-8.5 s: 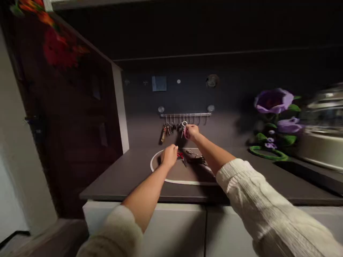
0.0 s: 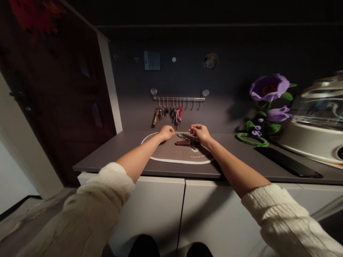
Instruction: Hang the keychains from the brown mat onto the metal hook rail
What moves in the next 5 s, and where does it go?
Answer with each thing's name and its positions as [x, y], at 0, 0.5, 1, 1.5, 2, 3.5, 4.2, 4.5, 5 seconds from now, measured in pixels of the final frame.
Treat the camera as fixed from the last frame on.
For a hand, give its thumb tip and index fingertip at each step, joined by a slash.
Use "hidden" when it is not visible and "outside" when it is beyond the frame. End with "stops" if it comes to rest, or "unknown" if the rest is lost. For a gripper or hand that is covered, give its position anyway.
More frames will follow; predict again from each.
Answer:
small ring of silver keys: [181, 136] [181, 136] [183, 136] [180, 135] [180, 132] [188, 114] [185, 110] [185, 111] [184, 114]
left hand: [174, 134]/[175, 134] [182, 133]/[181, 134] [180, 133]/[180, 135] [178, 130]/[180, 131] [178, 127]/[178, 127] [178, 129]/[178, 132] stops
right hand: [191, 128]/[190, 127] [191, 133]/[189, 134] [191, 134]/[188, 134] [190, 134]/[187, 133] [186, 129]/[184, 128] [190, 110]/[190, 110] [187, 105]/[187, 104] [187, 107]/[186, 106] [185, 111]/[185, 110]

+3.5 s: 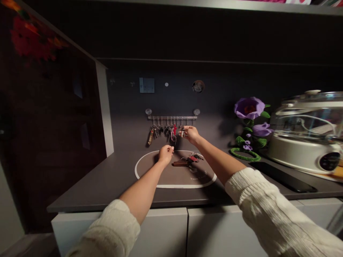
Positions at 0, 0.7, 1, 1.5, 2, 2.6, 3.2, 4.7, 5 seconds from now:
left hand: [173, 147]/[173, 151] [173, 147]/[173, 151] [172, 147]/[173, 151] [173, 148]/[174, 151] [180, 152]/[180, 153] [182, 159]/[182, 160] [181, 156]/[180, 158] [176, 147]/[177, 149] [178, 148]/[179, 149]
right hand: [183, 128]/[183, 128] [180, 123]/[180, 123] [180, 125]/[180, 124] [179, 129]/[178, 128] [183, 136]/[182, 134] [184, 152]/[184, 152] [184, 155]/[182, 156] [184, 149]/[184, 150] [185, 147]/[185, 148]

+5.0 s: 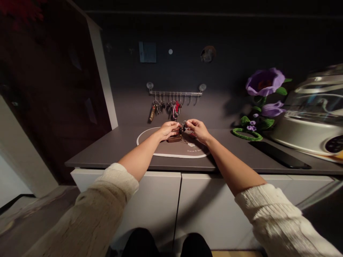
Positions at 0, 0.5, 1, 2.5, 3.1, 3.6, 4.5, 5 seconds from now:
keychain with brown leather strap: [178, 135] [179, 134] [179, 130] [182, 111] [181, 112] [184, 113] stops
left hand: [180, 124]/[180, 125] [182, 125]/[183, 126] [180, 122]/[180, 123] [176, 121]/[177, 125] [176, 122]/[177, 125] [177, 123]/[178, 125] [184, 130]/[184, 130] [184, 131]/[184, 132]
right hand: [186, 122]/[186, 124] [187, 121]/[187, 124] [189, 115]/[188, 117] [188, 99]/[189, 100] [187, 102]/[188, 103] [189, 107]/[189, 104] [196, 127]/[196, 128] [194, 132]/[197, 134]

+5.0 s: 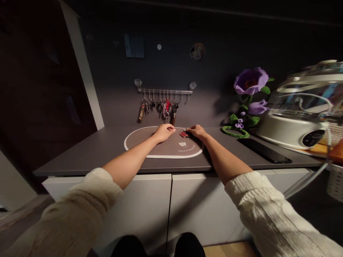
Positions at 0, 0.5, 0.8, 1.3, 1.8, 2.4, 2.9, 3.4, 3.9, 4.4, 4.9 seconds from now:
bunch of black-headed keys: [186, 131] [186, 131] [188, 129] [182, 126] [179, 125] [178, 126] [175, 128] [173, 128] [175, 128] [182, 118] [184, 107]
left hand: [175, 130]/[175, 131] [175, 130]/[175, 131] [176, 131]/[176, 131] [176, 127]/[178, 125] [177, 125]/[178, 123] [174, 122]/[177, 123] [171, 119]/[172, 120] [171, 119]/[172, 119] [174, 121]/[174, 122] [172, 123]/[173, 123] [172, 126]/[174, 126]
right hand: [186, 130]/[188, 132] [186, 128]/[186, 130] [185, 124]/[186, 126] [182, 117]/[185, 120] [180, 118]/[183, 122] [180, 118]/[181, 120] [177, 122]/[178, 124] [177, 122]/[176, 121] [177, 121]/[178, 122] [184, 108]/[185, 111] [185, 98]/[186, 99]

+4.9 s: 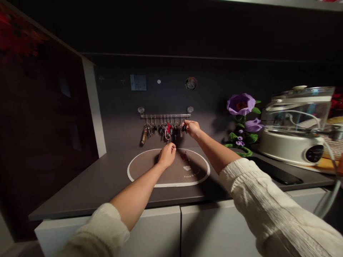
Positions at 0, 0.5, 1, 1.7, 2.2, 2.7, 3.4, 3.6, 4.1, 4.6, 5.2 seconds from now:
keychain with square red tag: [184, 157] [184, 157] [184, 157] [184, 157] [184, 157] [183, 157] [182, 157] [182, 157] [183, 153] [186, 141] [189, 126]
left hand: [174, 148]/[176, 148] [174, 148]/[176, 147] [174, 148]/[176, 147] [174, 149]/[175, 147] [175, 152]/[176, 149] [177, 155]/[178, 152] stops
right hand: [184, 121]/[184, 123] [182, 121]/[184, 122] [182, 124]/[183, 126] [185, 132]/[186, 132] [186, 149]/[185, 150] [186, 153]/[184, 154] [183, 152]/[185, 153] [184, 151]/[186, 153] [184, 146]/[186, 147] [188, 136]/[189, 138] [190, 122]/[191, 123]

